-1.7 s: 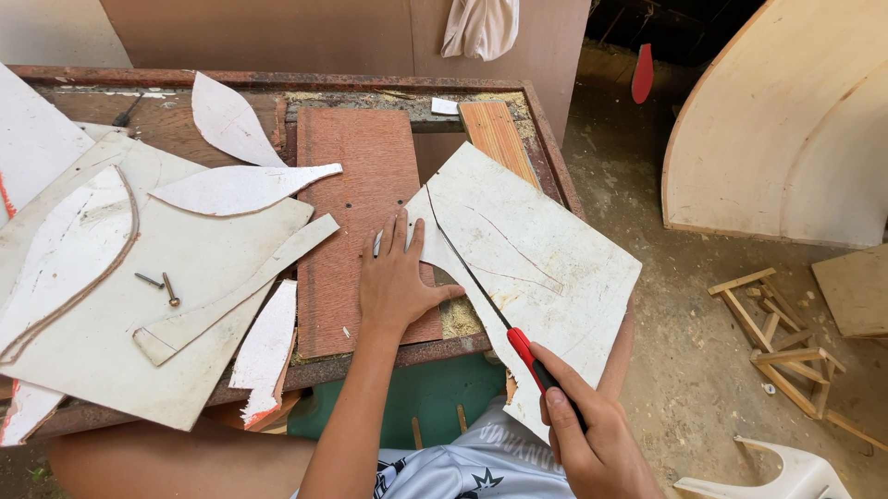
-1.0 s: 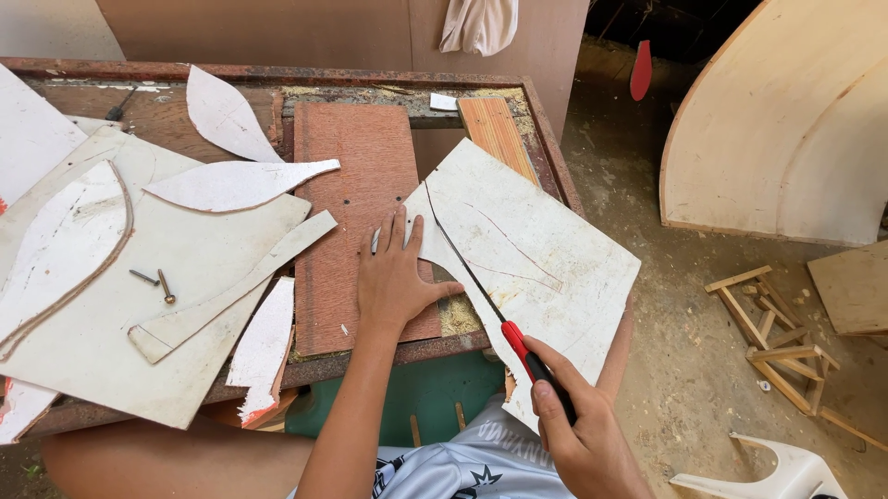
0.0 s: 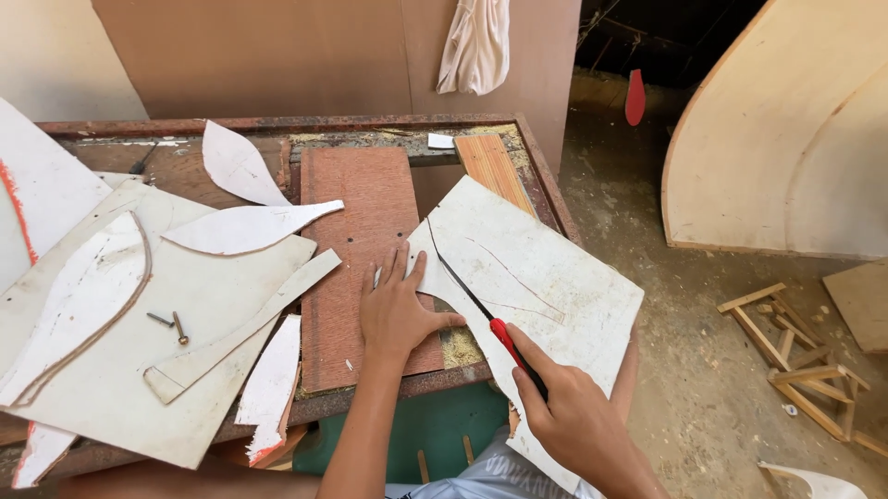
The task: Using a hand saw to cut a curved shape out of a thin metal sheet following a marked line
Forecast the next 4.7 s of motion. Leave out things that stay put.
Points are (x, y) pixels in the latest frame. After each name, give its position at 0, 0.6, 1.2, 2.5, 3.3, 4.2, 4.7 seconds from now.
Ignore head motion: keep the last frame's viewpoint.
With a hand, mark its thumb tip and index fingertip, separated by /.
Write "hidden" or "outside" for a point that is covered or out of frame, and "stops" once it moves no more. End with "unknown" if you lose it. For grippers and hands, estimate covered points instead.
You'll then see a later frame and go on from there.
hand saw with red and black handle: (499, 330) (494, 313) (470, 287) (468, 311) (468, 311) (462, 304) (476, 294)
white sheet with marked curved outline: (534, 305) (534, 307) (543, 317) (546, 330) stops
left hand: (469, 320)/(421, 251) (469, 320)/(423, 252) (472, 330)/(433, 261) (466, 332)/(443, 266) stops
right hand: (517, 372)/(501, 317) (509, 345)/(493, 304) (480, 305)/(475, 281) (467, 347)/(452, 332) (463, 353)/(450, 344) (455, 353)/(438, 356) (465, 335)/(457, 331)

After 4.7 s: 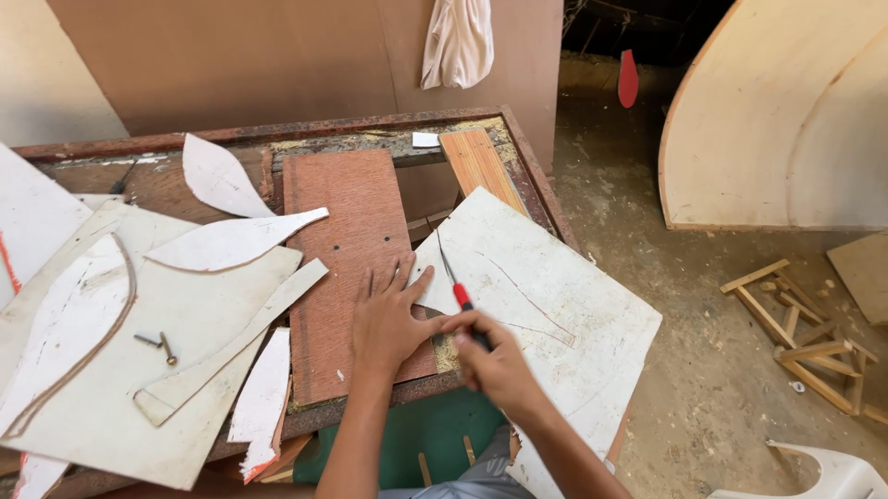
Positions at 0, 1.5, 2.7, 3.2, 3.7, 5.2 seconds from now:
hand saw with red and black handle: (462, 297) (540, 368) (529, 367) (506, 345) (497, 337) (457, 304)
white sheet with marked curved outline: (542, 324) (538, 307) (539, 307) (537, 302) (537, 300) (540, 311)
left hand: (454, 315)/(430, 266) (468, 314)/(418, 245) (473, 326)/(423, 246) (473, 325)/(423, 248) (474, 326)/(422, 247) (464, 312)/(424, 250)
right hand: (454, 339)/(445, 335) (569, 426)/(563, 370) (555, 424)/(535, 359) (527, 396)/(506, 335) (515, 385)/(494, 327) (460, 344)/(448, 315)

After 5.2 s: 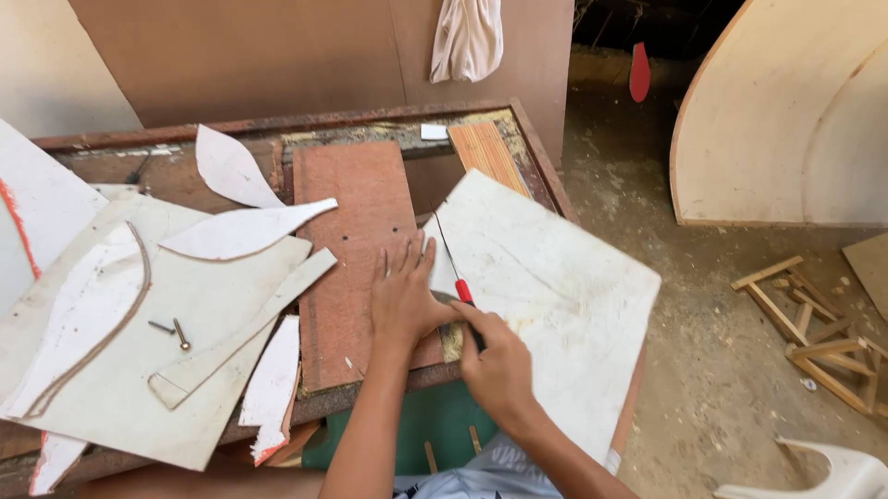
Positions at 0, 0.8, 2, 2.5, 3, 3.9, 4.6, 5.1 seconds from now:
hand saw with red and black handle: (463, 291) (476, 300) (489, 310) (469, 279) (474, 271) (463, 241) (590, 187) (679, 276)
left hand: (470, 300)/(431, 239) (482, 321)/(431, 238) (485, 325)/(438, 244) (483, 321)/(441, 247) (481, 306)/(438, 244) (480, 311)/(441, 250) (480, 318)/(436, 245) (467, 296)/(425, 235)
right hand: (466, 331)/(454, 302) (487, 342)/(484, 296) (506, 345)/(491, 300) (480, 310)/(473, 273) (486, 297)/(481, 266) (472, 235)/(469, 223) (591, 248)/(579, 218) (654, 307)/(656, 297)

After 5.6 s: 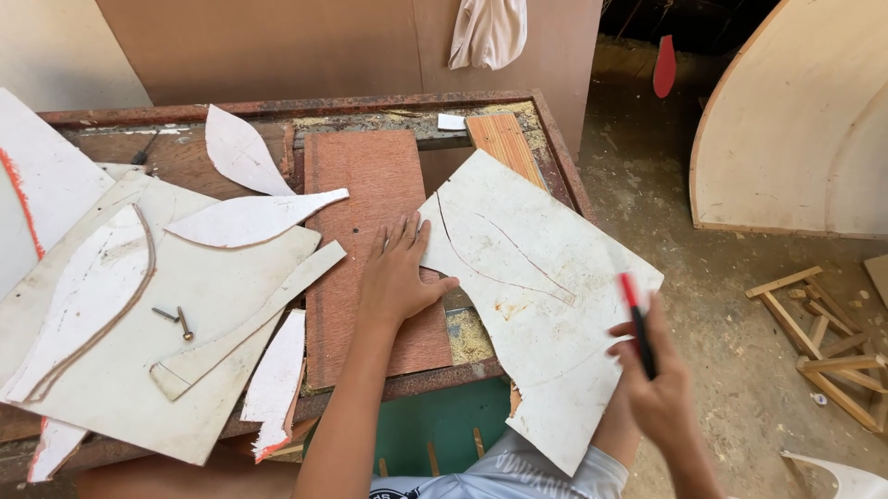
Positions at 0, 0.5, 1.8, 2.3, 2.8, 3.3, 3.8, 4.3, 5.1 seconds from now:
hand saw with red and black handle: (629, 290) (548, 342) (520, 341) (516, 333) (506, 315) (509, 316) (502, 308) (485, 287) (473, 277)
left hand: (458, 280)/(427, 220) (466, 285)/(426, 226) (482, 315)/(428, 224) (482, 318)/(428, 227) (486, 315)/(429, 226) (485, 317)/(430, 226) stops
right hand: (622, 350)/(655, 291) (577, 404)/(566, 349) (553, 405)/(531, 342) (540, 383)/(515, 323) (527, 368)/(505, 311) (539, 366)/(504, 312) (518, 355)/(498, 298) (499, 328)/(498, 285) (481, 320)/(477, 281)

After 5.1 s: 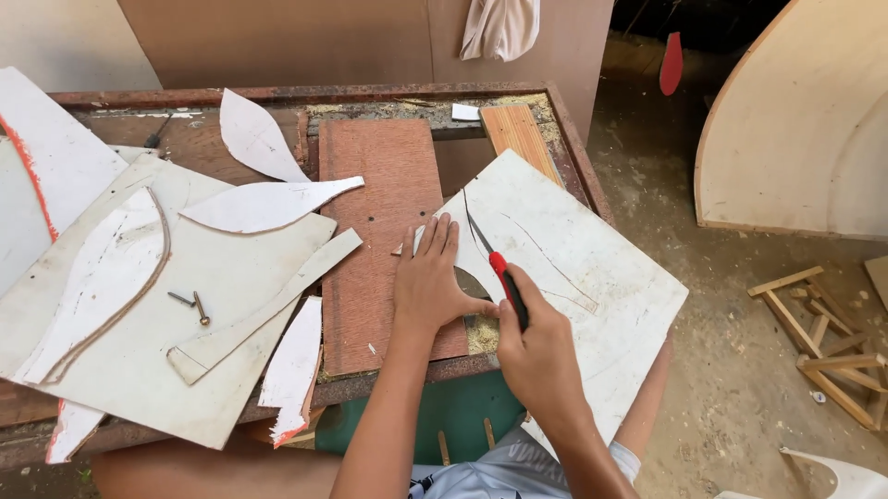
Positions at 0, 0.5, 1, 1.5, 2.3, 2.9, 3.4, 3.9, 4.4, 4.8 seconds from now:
hand saw with red and black handle: (498, 263) (534, 254) (465, 280) (580, 215) (565, 349) (550, 336) (546, 318) (548, 313) (537, 314) (549, 317)
white sheet with marked curved outline: (570, 292) (582, 293) (578, 292) (577, 288) (578, 291) (563, 261) (563, 256) (561, 263) stops
left hand: (506, 312)/(454, 221) (506, 318)/(461, 223) (477, 276)/(461, 226) (504, 305)/(461, 224) (503, 295)/(460, 217) (494, 268)/(445, 197) stops
right hand: (507, 305)/(502, 268) (561, 287)/(569, 248) (443, 353)/(437, 328) (559, 317)/(550, 300) (580, 400)/(573, 344) (568, 391)/(560, 333) (562, 366)/(547, 312) (572, 361)/(558, 310) (556, 359)/(538, 304) (576, 360)/(553, 312)

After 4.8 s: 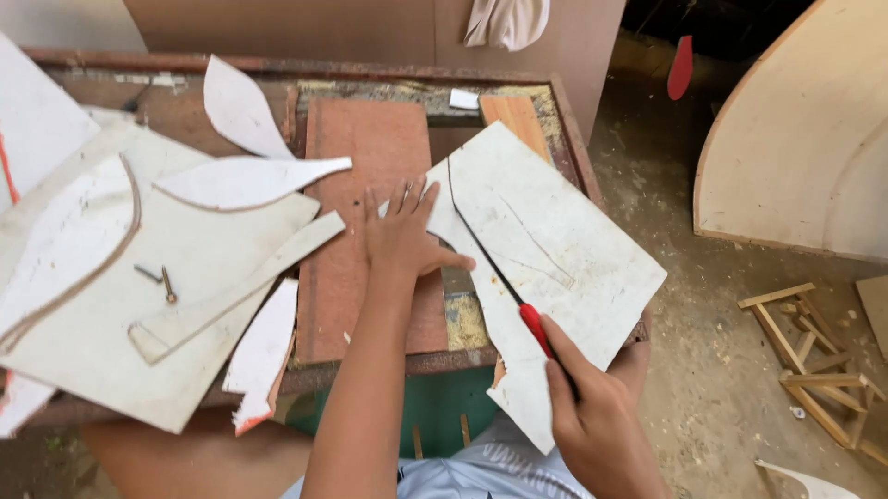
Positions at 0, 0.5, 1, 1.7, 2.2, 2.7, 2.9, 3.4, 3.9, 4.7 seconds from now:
hand saw with red and black handle: (530, 317) (553, 334) (532, 340) (510, 303) (533, 313) (505, 294) (521, 298) (517, 287) (523, 276) (477, 233)
right hand: (554, 364)/(535, 312) (577, 385)/(568, 332) (559, 388)/(534, 334) (523, 352)/(514, 298) (556, 364)/(542, 306) (518, 335)/(504, 285) (541, 339)/(517, 289) (538, 325)/(512, 281) (550, 312)/(516, 273) (484, 256)/(474, 228)

